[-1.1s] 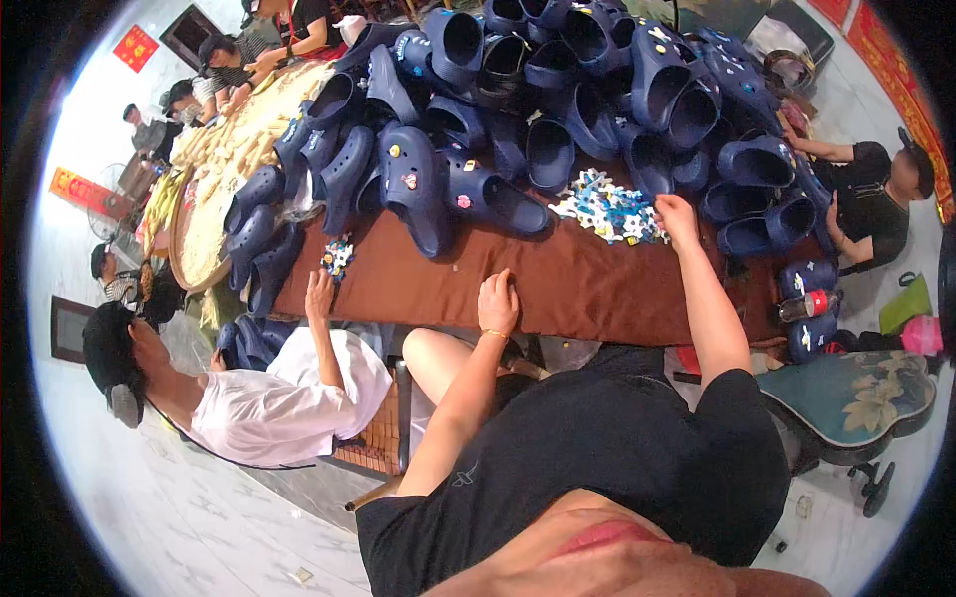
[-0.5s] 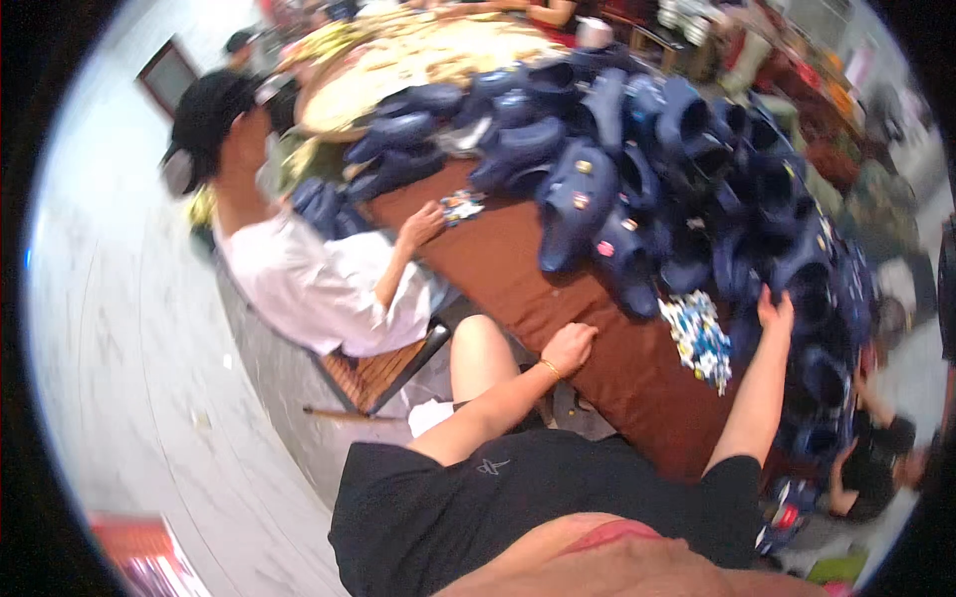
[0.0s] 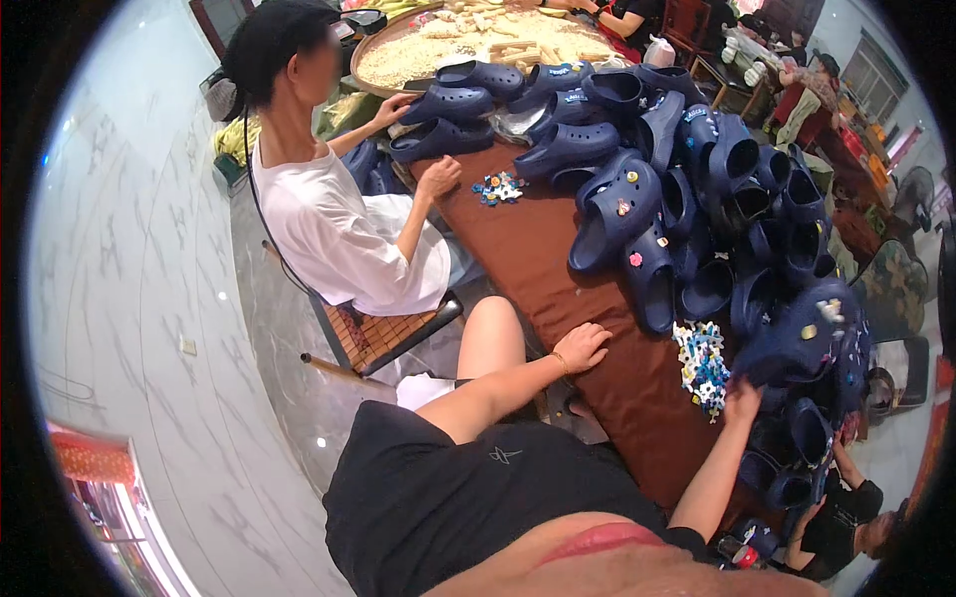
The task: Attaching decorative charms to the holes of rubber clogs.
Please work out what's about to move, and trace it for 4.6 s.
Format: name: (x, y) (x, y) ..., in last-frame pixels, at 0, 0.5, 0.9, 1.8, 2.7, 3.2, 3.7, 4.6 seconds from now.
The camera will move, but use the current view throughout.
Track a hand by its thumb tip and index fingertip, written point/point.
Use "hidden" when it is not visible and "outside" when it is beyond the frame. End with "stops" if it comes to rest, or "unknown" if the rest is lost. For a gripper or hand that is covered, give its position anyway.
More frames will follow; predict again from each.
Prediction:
navy clog with charms: (799, 334) (621, 361) (594, 365) (612, 362) stops
left hand: (606, 352)/(611, 337) (608, 385)/(596, 335) (572, 351)/(592, 335) (591, 387)/(593, 384) (606, 391)/(611, 383) (607, 392)/(604, 390) (600, 392)/(606, 387) (598, 384)/(594, 382)
right hand: (743, 380)/(753, 368) (614, 425)/(624, 413) (654, 405)/(656, 403) (679, 384)/(687, 379) (694, 370)/(705, 364) (699, 372)/(709, 367) (702, 373)/(708, 370) (661, 377)/(659, 376)

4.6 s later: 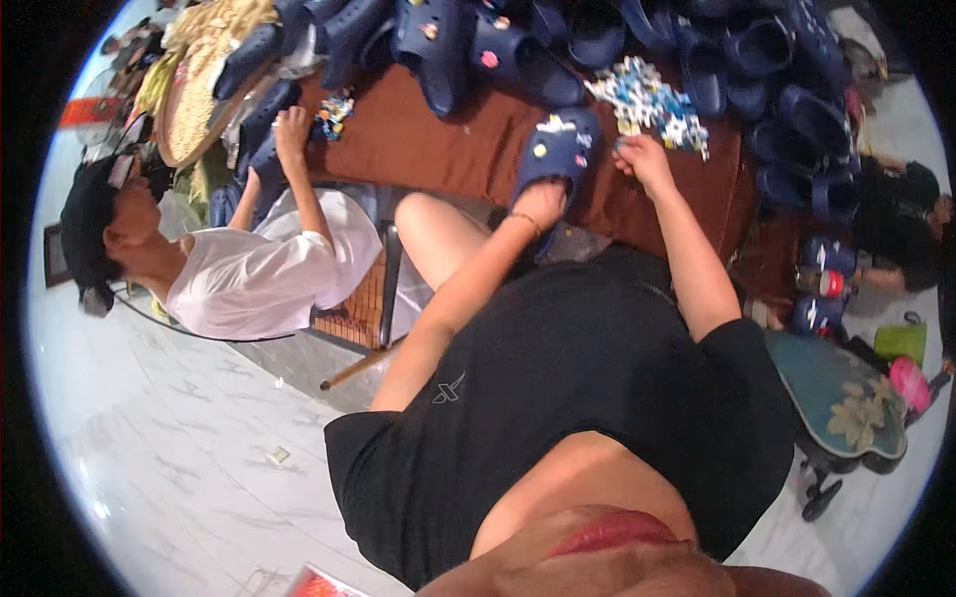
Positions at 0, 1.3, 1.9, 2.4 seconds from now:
navy clog with charms: (554, 169) (556, 167) (724, 80) (815, 43)
left hand: (564, 195)/(560, 195) (558, 200)/(549, 195) (618, 196)/(635, 168) (551, 197)/(539, 165)
right hand: (621, 147)/(619, 146) (579, 213)/(580, 207) (692, 135)/(697, 124) (762, 89)/(758, 94)

